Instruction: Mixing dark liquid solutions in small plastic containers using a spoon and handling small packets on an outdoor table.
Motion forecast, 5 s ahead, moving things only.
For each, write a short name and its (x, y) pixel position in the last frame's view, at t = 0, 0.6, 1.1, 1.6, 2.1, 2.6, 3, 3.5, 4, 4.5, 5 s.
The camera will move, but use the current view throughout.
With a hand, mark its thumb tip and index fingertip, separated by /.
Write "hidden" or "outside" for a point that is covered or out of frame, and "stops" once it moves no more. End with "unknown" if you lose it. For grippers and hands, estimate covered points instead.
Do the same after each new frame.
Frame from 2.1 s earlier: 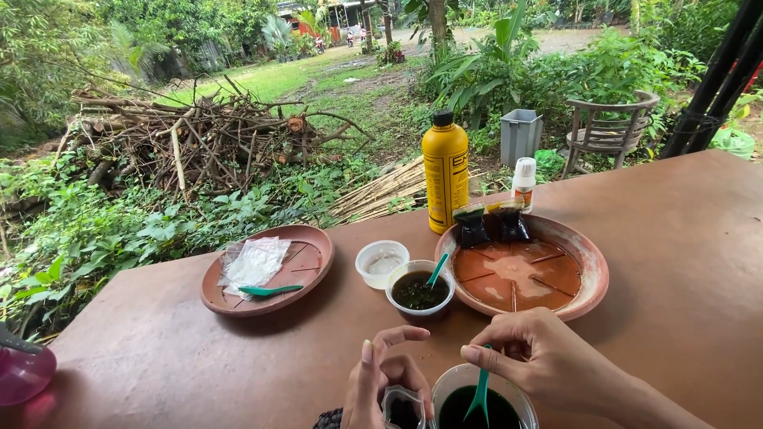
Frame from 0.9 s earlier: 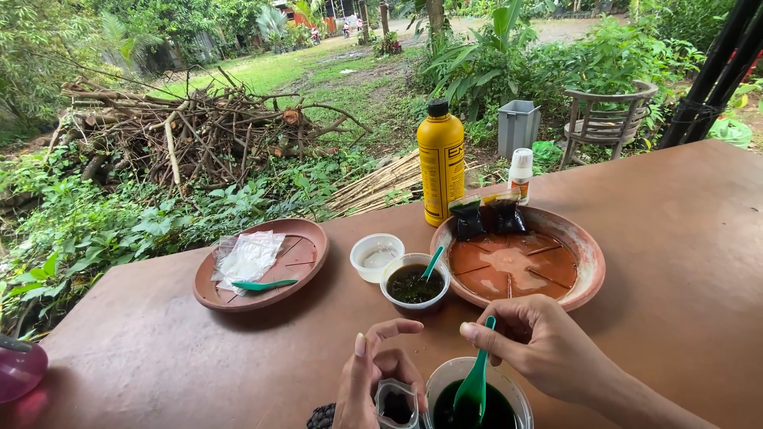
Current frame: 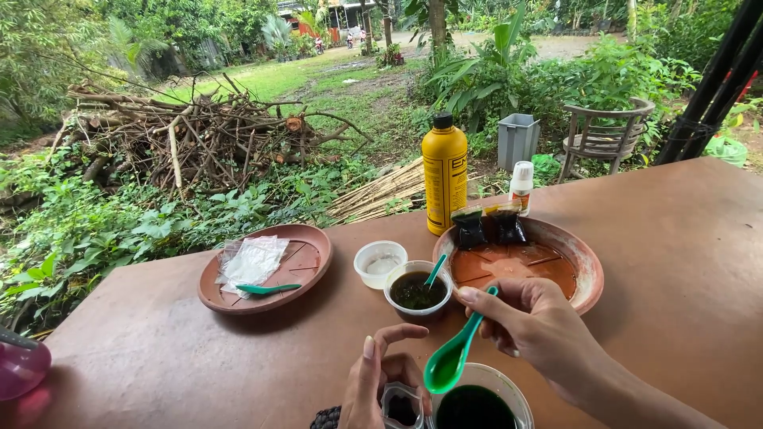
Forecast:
green plastic spoon: (459, 346) (443, 340) (473, 374) (474, 387) (475, 382) (450, 352) (417, 379) (474, 337) (471, 391) (472, 387) (470, 360)
right hand: (465, 293)/(468, 321) (453, 298)/(451, 315) (454, 315)/(469, 345) (445, 339)/(483, 364) (449, 329)/(470, 357) (450, 290)/(454, 324) (422, 354)/(421, 356) (474, 278)/(479, 312) (443, 346)/(474, 373) (445, 339)/(481, 369) (457, 301)/(481, 326)

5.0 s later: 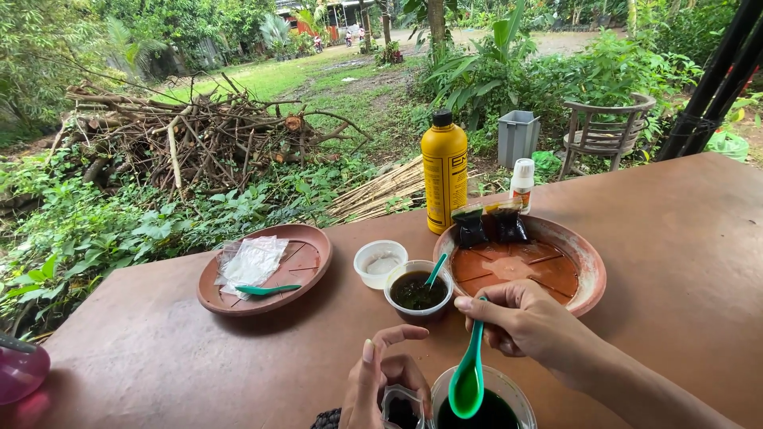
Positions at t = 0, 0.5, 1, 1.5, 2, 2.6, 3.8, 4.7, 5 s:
green plastic spoon: (471, 361) (417, 371) (476, 333) (478, 391) (478, 384) (451, 349) (488, 383) hidden hidden
right hand: (457, 301)/(481, 327) (425, 322)/(421, 341) (479, 271)/(486, 306) (446, 345)/(481, 372) (449, 334)/(483, 363) (454, 290)/(458, 324) (464, 353)/(480, 372) outside/(369, 398) (406, 421)/(379, 388)

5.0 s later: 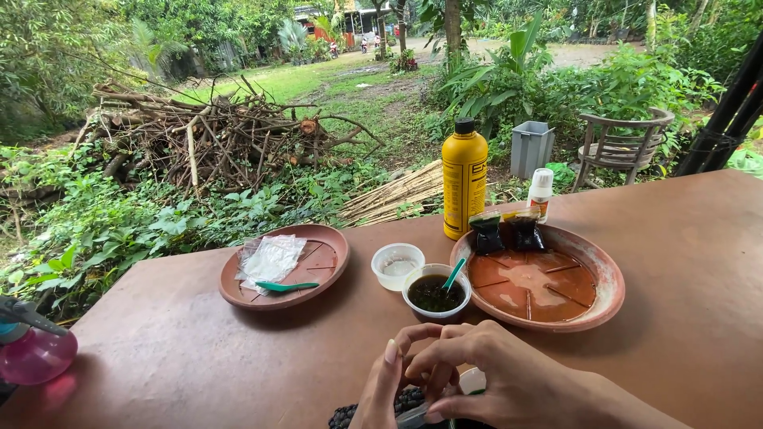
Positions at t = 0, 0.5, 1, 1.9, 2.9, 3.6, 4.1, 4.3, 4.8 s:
left hand: (395, 337)/(448, 335) (374, 335)/(409, 322) (408, 411)/(415, 345) (403, 405)/(407, 322) (403, 405)/(406, 327) (372, 332)/(436, 338) (422, 377)/(440, 354) (421, 409)/(427, 369) (415, 401)/(418, 350)
right hand: (425, 419)/(399, 386) (423, 413)/(411, 380) (414, 406)/(406, 370) (464, 394)/(493, 394) (430, 406)/(434, 407) (426, 408)/(429, 406) (432, 408)/(437, 404) stops

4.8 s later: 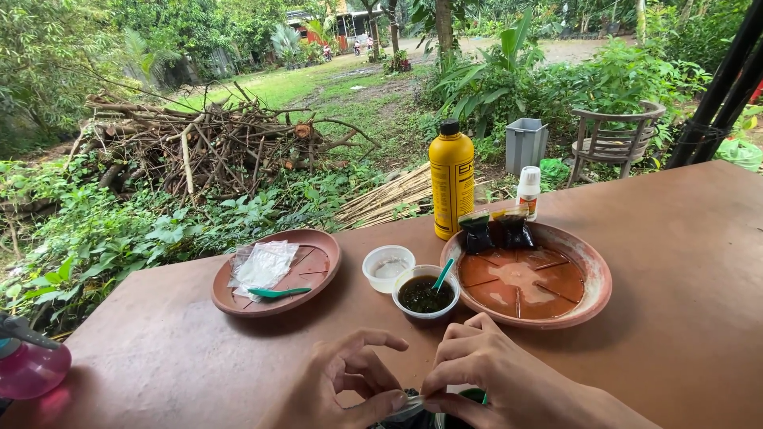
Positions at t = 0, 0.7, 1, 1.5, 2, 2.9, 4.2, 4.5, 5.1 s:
green plastic spoon: (485, 399) (485, 399) (485, 399) (485, 399) (485, 399) (485, 399) (491, 398) (481, 402) (485, 370)
small clear plastic pouch of dark liquid: (409, 415) (411, 419) (410, 416) (414, 415) (403, 414) (392, 409) (404, 415) stops
left hand: (406, 401)/(408, 350) (403, 409)/(400, 316) (388, 415)/(395, 312) (407, 413)/(399, 315) (402, 396)/(395, 309) (367, 343)/(427, 349) (378, 350)/(445, 361) stops
right hand: (422, 409)/(423, 401) (416, 409)/(420, 408) (417, 401)/(416, 391) (413, 401)/(413, 391) (416, 411)/(420, 409) (407, 419)/(409, 420) (473, 372)/(492, 375) (460, 378)/(475, 388) (472, 320)/(499, 341)

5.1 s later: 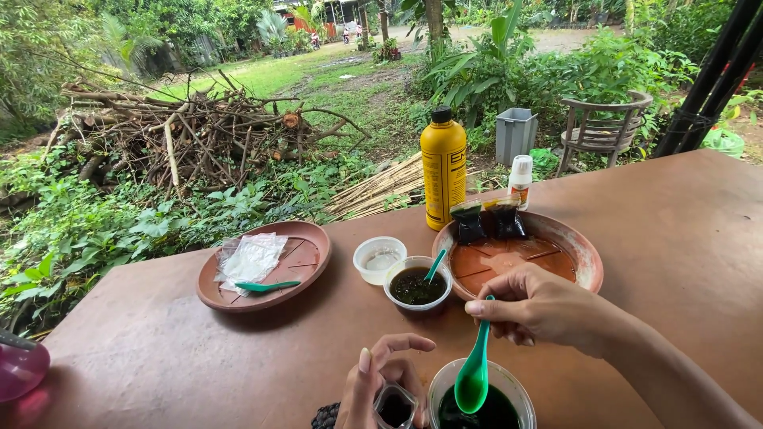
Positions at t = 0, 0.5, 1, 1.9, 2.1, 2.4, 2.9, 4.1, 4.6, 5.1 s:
green plastic spoon: (477, 360) (430, 351) (410, 377) (481, 326) (479, 333) (484, 352) (482, 367) (478, 382) (478, 384) (475, 373)
small clear plastic pouch of dark liquid: (395, 408) (396, 409) (398, 416) (394, 424) (395, 425) (396, 425) (398, 428) (405, 417) stops
left hand: (371, 345)/(434, 349) (364, 344)/(429, 336) (369, 342)/(431, 336) (368, 361)/(429, 356) (367, 362)/(430, 347) (368, 363)/(428, 344) (372, 362)/(429, 345) (380, 360)/(435, 345) stops
right hand: (463, 310)/(490, 331) (439, 301)/(449, 325) (430, 348)/(426, 353) (495, 273)/(497, 294) (491, 280)/(497, 302) (483, 302)/(494, 322) (478, 319)/(490, 337) (457, 336)/(476, 356) (452, 339)/(475, 357) (456, 323)/(484, 340)

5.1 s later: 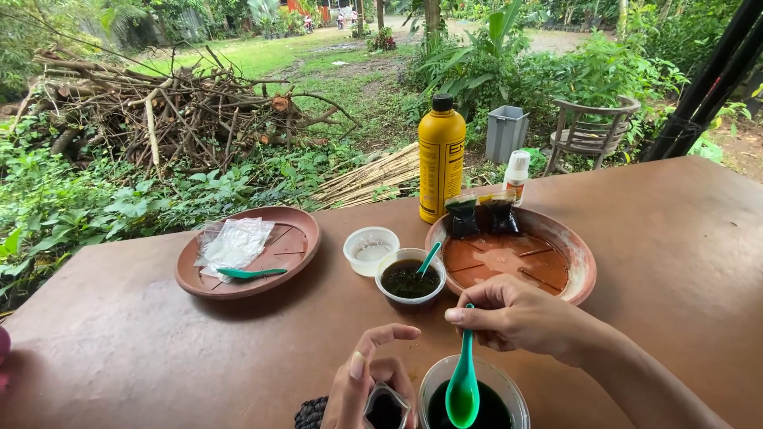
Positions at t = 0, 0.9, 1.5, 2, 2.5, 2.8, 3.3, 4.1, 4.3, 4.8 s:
green plastic spoon: (464, 369) (401, 382) (471, 371) (465, 381) (468, 377) (458, 361) (403, 373) (475, 380) (476, 380) (472, 399)
right hand: (445, 318)/(472, 336) (414, 348)/(416, 352) (452, 322)/(474, 345) (442, 333)/(464, 355) (447, 326)/(476, 346) (448, 302)/(471, 329) (414, 335)/(418, 345) (452, 339)/(470, 357) (449, 355)/(466, 361) (436, 339)/(436, 327)

